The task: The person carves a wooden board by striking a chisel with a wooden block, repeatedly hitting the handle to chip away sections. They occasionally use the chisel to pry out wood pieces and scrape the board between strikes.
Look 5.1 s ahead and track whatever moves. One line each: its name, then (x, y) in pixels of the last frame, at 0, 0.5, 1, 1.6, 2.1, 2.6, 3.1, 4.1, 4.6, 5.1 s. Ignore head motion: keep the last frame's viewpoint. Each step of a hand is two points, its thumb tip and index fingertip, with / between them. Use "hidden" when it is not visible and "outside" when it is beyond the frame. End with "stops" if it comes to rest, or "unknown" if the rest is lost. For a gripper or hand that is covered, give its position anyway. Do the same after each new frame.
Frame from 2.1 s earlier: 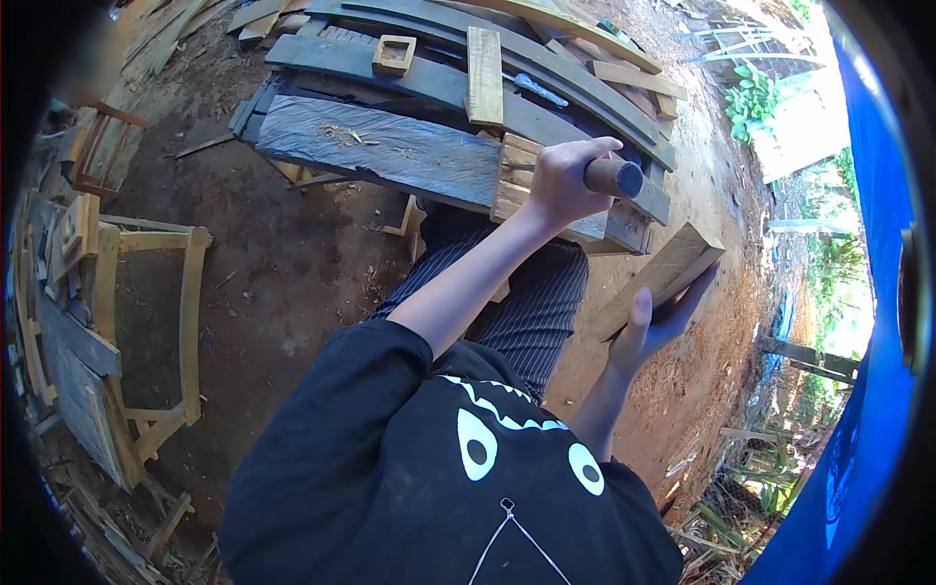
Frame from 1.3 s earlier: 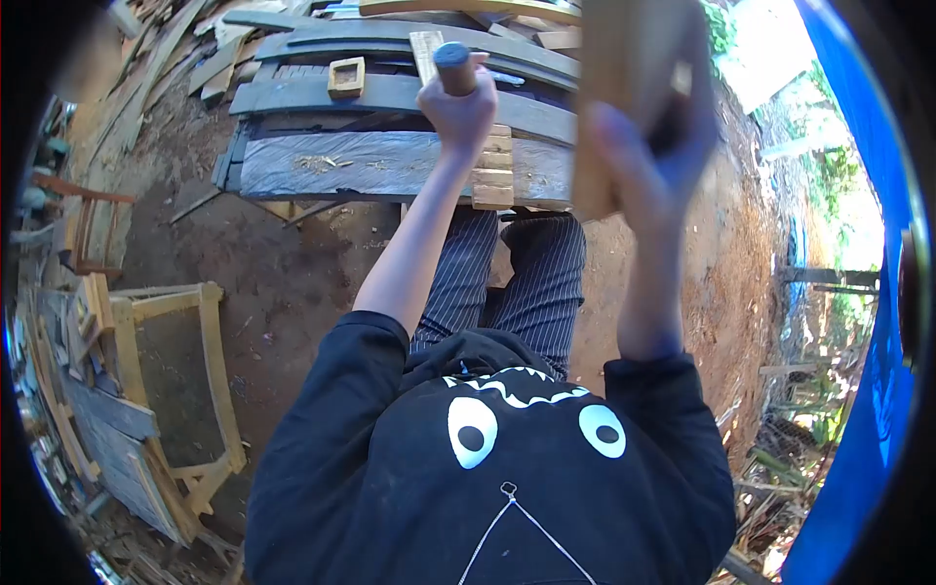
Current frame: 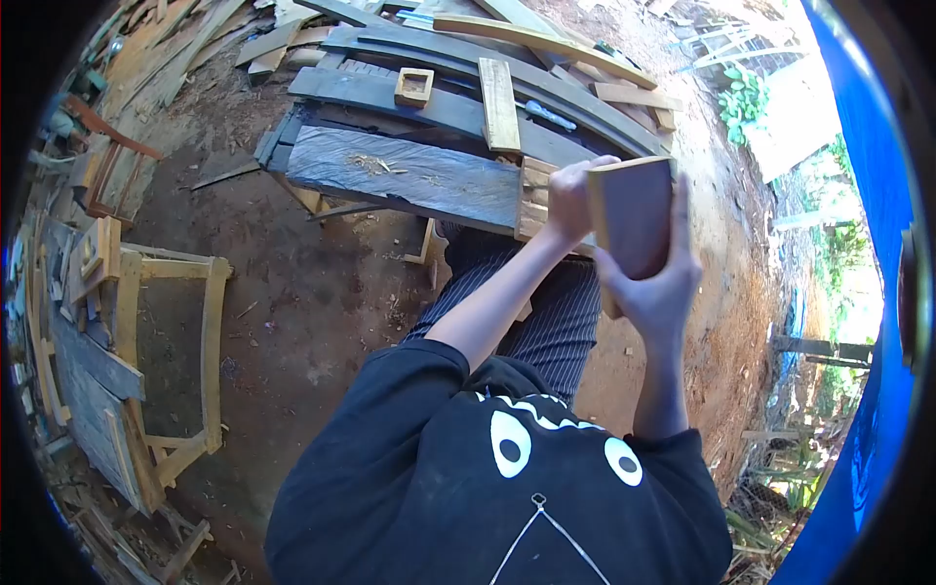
wooden-handled chisel: (570, 197) (590, 203) (587, 203) (587, 181) (581, 204) (608, 227) (609, 204) (612, 191) (612, 210) (640, 201)
thick wooden mallet block: (632, 222) (656, 231) (689, 231) (713, 270) (658, 257) (709, 311) (705, 294) (688, 231) (737, 280) (717, 292)
left hand: (616, 186)/(617, 164) (620, 196)/(616, 174) (610, 192)/(610, 175) (615, 175)/(618, 161) (610, 201)/(610, 185) (635, 235)/(637, 212) (633, 204)/(638, 188) (640, 193)/(637, 175) (639, 213)/(639, 192) (662, 206)/(668, 188)
right hand: (609, 254)/(680, 176) (599, 259)/(685, 196) (647, 254)/(752, 203) (688, 288)/(788, 246) (606, 279)/(724, 234) (676, 325)/(768, 308) (678, 308)/(762, 287) (659, 248)/(729, 208) (727, 281)/(790, 257) (713, 298)/(764, 272)

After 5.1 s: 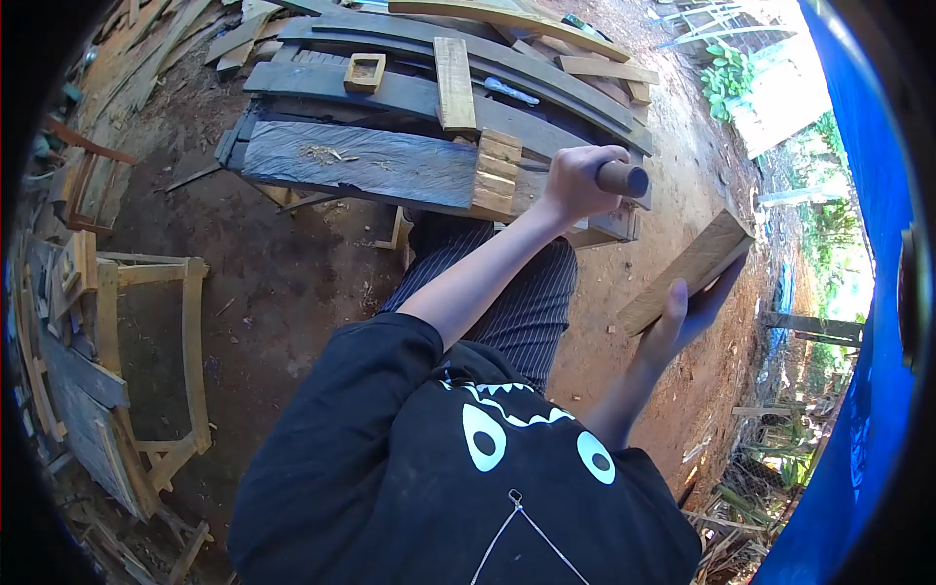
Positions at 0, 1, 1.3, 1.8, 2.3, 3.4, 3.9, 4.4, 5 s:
wooden-handled chisel: (597, 174) (594, 174) (588, 163) (596, 180) (589, 173) (585, 190) (578, 198) (569, 185) (583, 216)
thick wooden mallet block: (684, 272) (689, 260) (644, 196) (717, 269) (707, 216) (715, 290) (629, 219) (702, 290) (674, 257)
left hand: (622, 178)/(627, 158) (622, 174)/(624, 159) (621, 167)/(620, 152) (623, 183)/(623, 164) (622, 173)/(618, 158) (608, 190)/(614, 173) (599, 192)/(605, 183) (597, 174)/(603, 166) (608, 212)/(613, 198)
right hand: (676, 280)/(741, 249) (673, 267)/(740, 238) (633, 216)/(697, 173) (678, 252)/(751, 231) (677, 229)/(748, 196) (690, 315)/(742, 252) (604, 237)/(702, 210) (655, 297)/(729, 266) (643, 268)/(709, 248)

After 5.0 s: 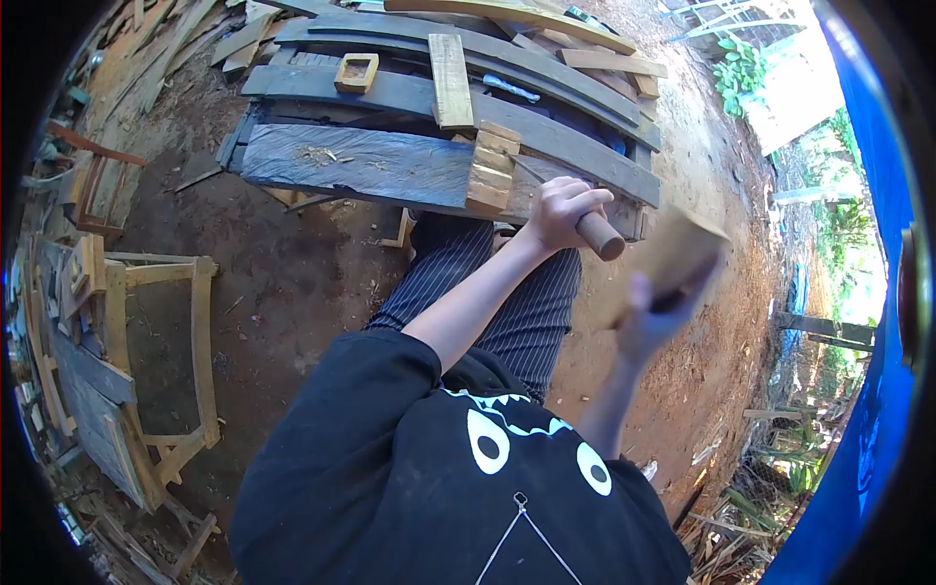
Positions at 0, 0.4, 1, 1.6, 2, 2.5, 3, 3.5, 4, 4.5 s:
wooden-handled chisel: (578, 218) (611, 198) (600, 208) (603, 204) (602, 212) (609, 184) (612, 194) (606, 205) (579, 240) (576, 237)
thick wooden mallet block: (673, 263) (741, 349) (710, 332) (650, 245) (712, 301) (727, 291) (673, 222) (696, 248) (675, 335) (616, 296)
left hand: (605, 213)/(610, 198) (628, 206)/(643, 183) (620, 217)/(635, 195) (622, 207)/(631, 194) (620, 218)/(631, 200) (629, 185)/(637, 178) (630, 195)/(636, 180) (625, 212)/(633, 188) (606, 238)/(611, 218) (606, 237)/(612, 223)
right hand: (637, 275)/(713, 253) (742, 351)/(785, 339) (710, 337)/(752, 320) (622, 261)/(702, 226) (708, 308)/(754, 278) (737, 310)/(722, 255) (647, 229)/(711, 202) (668, 259)/(735, 231) (626, 319)/(712, 299) (576, 311)/(673, 282)

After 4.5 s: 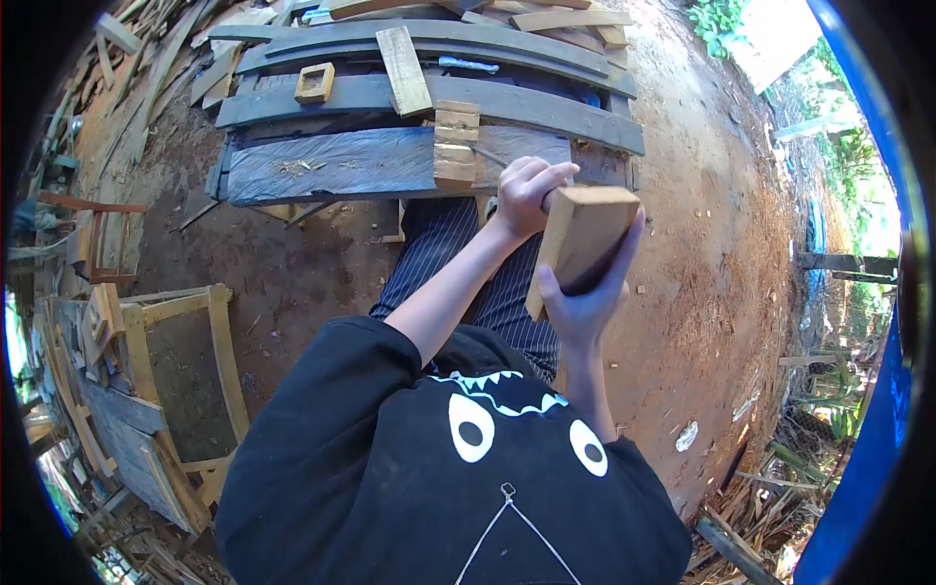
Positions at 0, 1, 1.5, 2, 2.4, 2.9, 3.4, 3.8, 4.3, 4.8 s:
wooden-handled chisel: (538, 192) (515, 241) (524, 191) (534, 176) (528, 182) (520, 178) (526, 187) (517, 179) (525, 190) (523, 189)
thick wooden mallet block: (582, 243) (615, 281) (631, 270) (663, 258) (608, 228) (563, 230) (641, 307) (562, 234) (614, 294) (632, 301)
left hand: (571, 186)/(572, 170) (545, 224)/(553, 216) (552, 167)/(564, 158) (563, 164)/(564, 144) (554, 165)/(561, 147) (557, 176)/(561, 156) (552, 168)/(560, 155) (547, 177)/(552, 160) (548, 172)/(556, 161) (541, 168)/(552, 163)
right hand: (541, 266)/(646, 217) (585, 303)/(670, 256) (620, 284)/(685, 243) (655, 284)/(691, 217) (555, 259)/(665, 206) (525, 250)/(644, 204) (551, 271)/(661, 231) (506, 257)/(628, 212) (528, 297)/(634, 232) (554, 332)/(664, 279)

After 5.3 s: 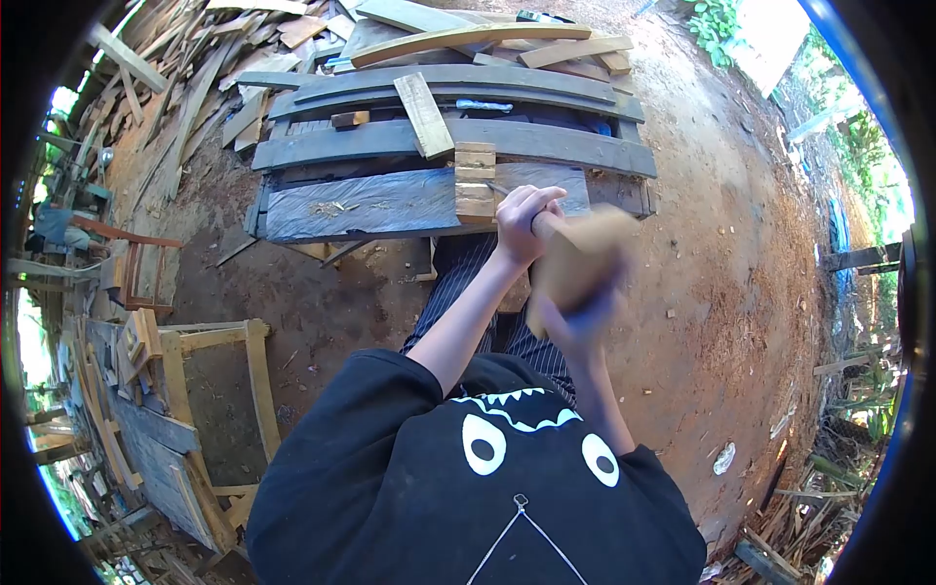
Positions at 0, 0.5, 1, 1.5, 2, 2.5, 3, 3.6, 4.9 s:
wooden-handled chisel: (537, 218) (542, 226) (534, 233) (526, 262) (514, 262) (413, 194) (424, 184) (376, 216) (389, 179)
thick wooden mallet block: (582, 260) (613, 276) (584, 287) (595, 298) (598, 297) (515, 125) (549, 214) (527, 225) (504, 252)
small grooved wooden board: (474, 181) (474, 181) (474, 181) (474, 181) (474, 181) (474, 181) (489, 200) (475, 201) (477, 198)
left hand: (551, 196)/(559, 193) (560, 208)/(566, 199) (560, 221)/(558, 209) (551, 245)/(555, 239) (540, 245)/(546, 240) (439, 182)/(447, 172) (444, 165)/(448, 161) (398, 198)/(397, 187) (409, 158)/(405, 150)
right hand: (535, 303)/(618, 247) (567, 306)/(645, 259) (542, 314)/(628, 262) (555, 323)/(638, 271) (568, 318)/(632, 267) (512, 117)/(512, 117) (547, 208)/(544, 197) (523, 228)/(534, 196) (500, 249)/(516, 217)

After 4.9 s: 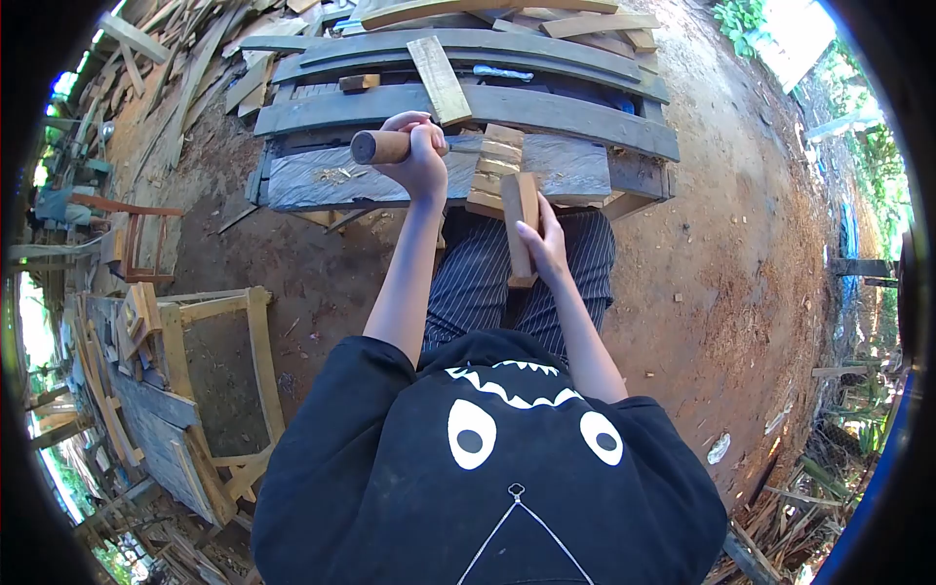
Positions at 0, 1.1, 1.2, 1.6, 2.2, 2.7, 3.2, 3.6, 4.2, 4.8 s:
wooden-handled chisel: (402, 146) (460, 98) (463, 102) (458, 118) (450, 141) (444, 160) (440, 111) (482, 109) (508, 106) hidden
thick wooden mallet block: (521, 228) (605, 162) (622, 130) (488, 96) (464, 107) (461, 27) (572, 40) (601, 74) (587, 71) (531, 106)
small grooved wooden board: (496, 170) (509, 194) stops
left hand: (425, 124)/(421, 115) (485, 91)/(495, 90) (486, 94)/(498, 96) (492, 99)/(498, 91) (489, 97)/(490, 87) (472, 145)/(471, 141) (473, 98)/(481, 84) (506, 105)/(519, 98) (532, 101)/(532, 98) (544, 102)/(545, 97)
right hand: (518, 225)/(535, 191) (601, 169)/(623, 113) (615, 138)/(656, 64) (475, 151)/(515, 4) (465, 165)/(467, 19) (443, 115)/outside (576, 76)/outside (603, 97)/(662, 8) (592, 102)/(645, 3) (521, 150)/(561, 25)

